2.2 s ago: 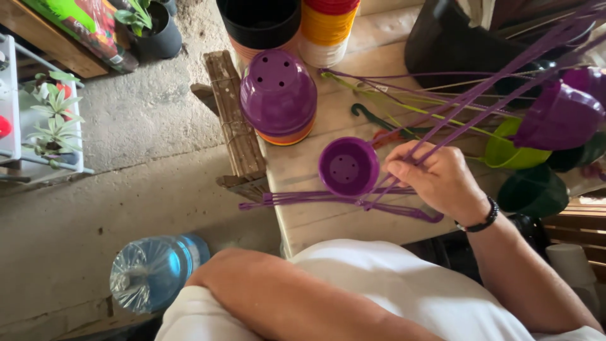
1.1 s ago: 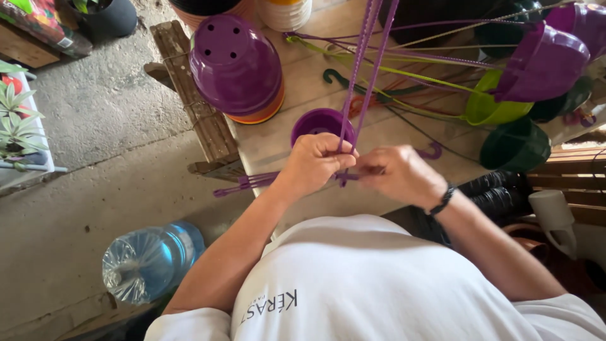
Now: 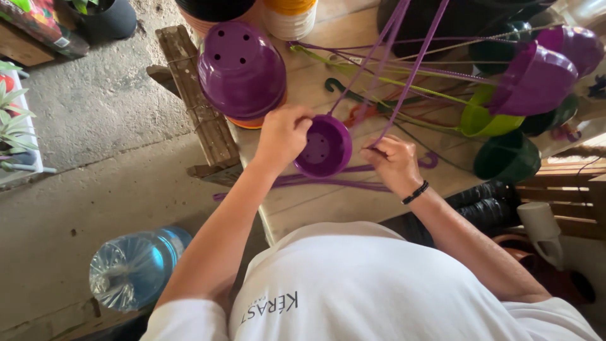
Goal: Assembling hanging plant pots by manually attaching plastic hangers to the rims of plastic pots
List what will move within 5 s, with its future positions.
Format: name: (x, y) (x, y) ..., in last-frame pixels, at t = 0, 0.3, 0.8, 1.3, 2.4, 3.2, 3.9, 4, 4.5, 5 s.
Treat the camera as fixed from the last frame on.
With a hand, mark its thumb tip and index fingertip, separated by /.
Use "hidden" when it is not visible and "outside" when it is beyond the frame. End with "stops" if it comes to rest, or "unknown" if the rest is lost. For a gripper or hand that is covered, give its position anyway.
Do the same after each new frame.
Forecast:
small purple plastic pot: (322, 147) (325, 152) (333, 149) (339, 154) (354, 140) (343, 210) (340, 218) stops
purple three-strand plastic hanger: (402, 57) (408, 49) (437, 58) (472, 75) (505, 198) (488, 248) (463, 258) (463, 258) (461, 257) (458, 261)
left hand: (311, 120)/(316, 116) (320, 115)/(322, 113) (321, 126)/(323, 116) (319, 131)/(312, 127) (340, 154)/(369, 113) (335, 189)/(351, 174) (353, 198)/(373, 178) stops
right hand: (361, 151)/(363, 147) (362, 151)/(365, 149) (376, 147)/(378, 144) (385, 144)/(387, 140) (398, 136)/(404, 131) (392, 182)/(390, 179) (384, 191)/(392, 190) (383, 190)/(391, 189) (380, 190)/(391, 187) (377, 192)/(388, 191)

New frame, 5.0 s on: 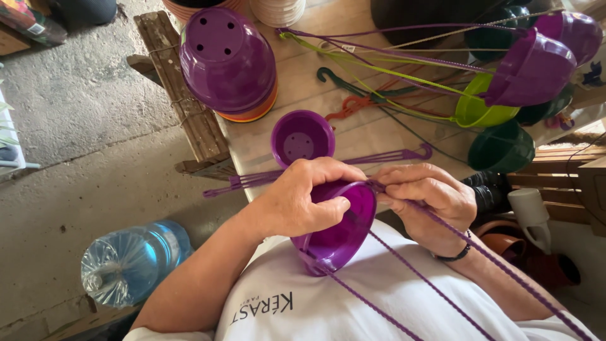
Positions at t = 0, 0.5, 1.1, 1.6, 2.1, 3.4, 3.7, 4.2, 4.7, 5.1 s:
small purple plastic pot: (335, 227) (333, 230) (333, 231) (334, 234) (331, 237) (297, 175) (274, 162) (300, 175) (314, 165) (312, 161)
purple three-strand plastic hanger: (459, 270) (461, 270) (465, 271) (472, 267) (476, 268) (430, 124) (373, 44) (286, 48) (237, 65) (165, 105)
left hand: (347, 207)/(368, 181) (344, 208)/(365, 184) (344, 206)/(361, 185) (347, 208)/(363, 192) (342, 210)/(358, 196) (273, 169)/(291, 131) (249, 166)/(257, 119) (276, 186)/(269, 141) (290, 175)/(279, 129) (289, 171)/(273, 126)
right hand: (374, 195)/(385, 194) (373, 199)/(382, 197) (374, 194)/(380, 195) (368, 194)/(373, 194) (359, 195)/(365, 196) (344, 149)/(351, 131) (348, 195)/(348, 194) (345, 199)/(353, 207) stops

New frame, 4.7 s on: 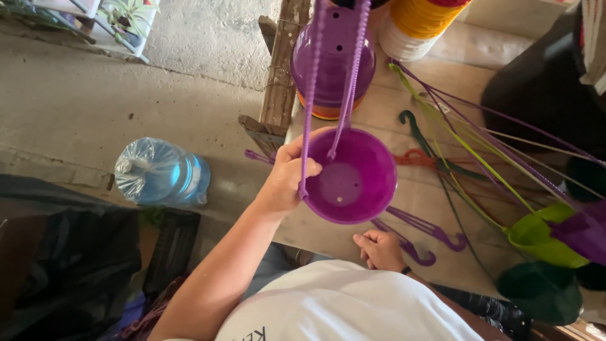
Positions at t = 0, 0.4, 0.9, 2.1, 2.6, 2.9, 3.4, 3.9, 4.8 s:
small purple plastic pot: (347, 175) (349, 172) (356, 159) (317, 153) (341, 193) (334, 222) (328, 242) (323, 244) (322, 247)
purple three-strand plastic hanger: (339, 57) (266, 55) (195, 70) (484, 151) (485, 304) outside outside outside outside
left hand: (323, 170)/(339, 128) (324, 166)/(336, 124) (327, 161)/(358, 125) (278, 134)/(298, 101) (308, 171)/(325, 152) (352, 203)/(368, 187) (318, 224)/(371, 211) (329, 230)/(366, 211) (336, 232)/(368, 216)
right hand: (357, 236)/(358, 247) (357, 234)/(358, 246) (442, 205)/(435, 207) (350, 181)/(354, 181) (374, 195)/(381, 189) (367, 207)/(371, 200) (387, 225)/(395, 221) (379, 230)/(395, 233) (363, 230)/(371, 236)

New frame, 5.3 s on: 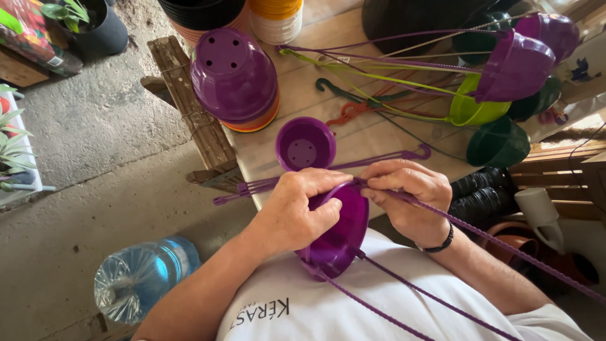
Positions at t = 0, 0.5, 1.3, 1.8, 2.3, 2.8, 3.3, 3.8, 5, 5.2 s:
small purple plastic pot: (334, 230) (340, 231) (333, 208) (344, 185) (423, 162) (418, 139) (415, 145) stops
purple three-strand plastic hanger: (464, 270) (468, 271) (481, 188) (368, 63) (357, 78) (352, 77) (346, 75) stops
purple three-strand plastic hanger: (242, 194) (242, 194) (242, 194) (242, 194) (242, 194) (242, 194) (329, 177) (362, 177) (467, 126) (461, 137)
left hand: (342, 205)/(352, 179) (342, 204)/(357, 182) (321, 180)/(336, 165) (314, 150)/(325, 151) (280, 171)/(290, 165) (274, 173)/(279, 164) (283, 171)/(290, 165) (315, 198)/(320, 180) (334, 179)/(338, 173) (332, 168)/(333, 157)
right hand: (359, 187)/(367, 187) (358, 191)/(368, 187) (371, 175)/(370, 166) (377, 203)/(375, 200) (442, 177)/(432, 174) (412, 153)/(407, 144) (376, 198)/(374, 188) (400, 191)/(391, 185) (354, 174)/(352, 169) (354, 171)/(356, 164)

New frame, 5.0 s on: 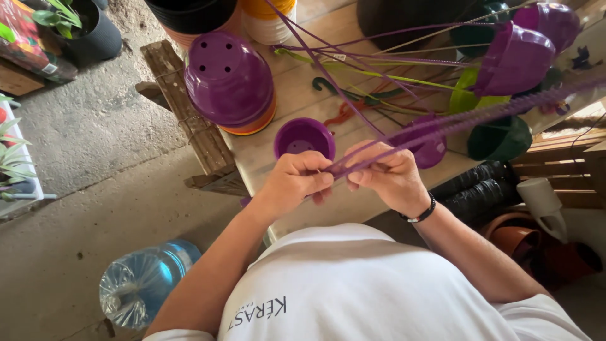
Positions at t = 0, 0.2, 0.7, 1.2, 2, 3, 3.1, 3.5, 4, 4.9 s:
small purple plastic pot: (304, 140) (304, 140) (304, 140) (304, 140) (304, 140) (304, 140) (304, 140) (304, 140) (310, 151) (334, 199)
purple three-strand plastic hanger: (464, 123) (459, 135) (467, 171) (445, 208) (448, 234) (445, 239) (445, 236) (453, 235) (463, 220) (456, 228)
left hand: (332, 180)/(335, 173) (329, 169)/(330, 158) (360, 215)/(372, 200) (309, 155)/(314, 142) (334, 166)/(337, 156) (342, 182)/(344, 174) (344, 183)/(346, 177) (306, 135)/(309, 126) (293, 123)/(295, 123) (318, 178)/(337, 150)
right hand: (351, 175)/(349, 169) (351, 171)/(353, 164) (384, 135)/(384, 133) (453, 163)/(451, 158) (370, 180)/(375, 178) (357, 188)/(364, 175) (354, 188)/(356, 178) (361, 179)/(362, 173) (370, 174)/(371, 169) (365, 188)/(366, 181)

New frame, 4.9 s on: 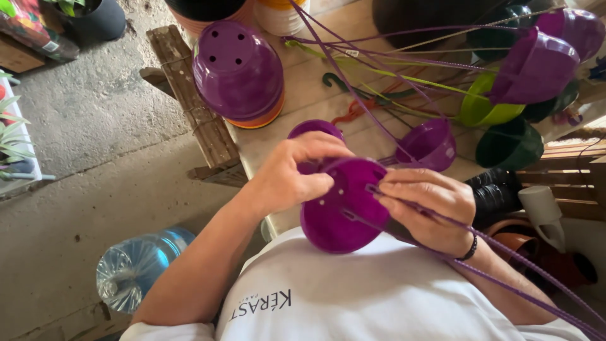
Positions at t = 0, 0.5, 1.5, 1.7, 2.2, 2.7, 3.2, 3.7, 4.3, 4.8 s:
small purple plastic pot: (346, 205) (350, 215) (356, 234) (358, 242) (356, 264) (353, 267) (354, 273) (352, 272) (352, 272) (351, 247)
purple three-strand plastic hanger: (483, 251) (493, 264) (490, 255) (491, 257) (492, 277) (481, 282) (492, 279) (491, 267) (495, 270) (498, 211)
left hand: (330, 183)/(352, 154) (338, 178)/(363, 158) (353, 188)/(372, 165) (355, 191)/(372, 168) (356, 207)/(369, 181) (356, 208)/(369, 186) (359, 211)/(372, 186) (360, 209)/(373, 184) (360, 210)/(374, 185) (348, 182)/(365, 169)
right hand: (380, 197)/(381, 190) (378, 211)/(377, 204) (389, 188)/(394, 181) (391, 189)/(394, 182) (384, 200)/(387, 193) (381, 201)/(385, 194) (377, 199)/(383, 192) (376, 198)/(381, 191) (376, 202)/(380, 196) (372, 178)/(369, 172)

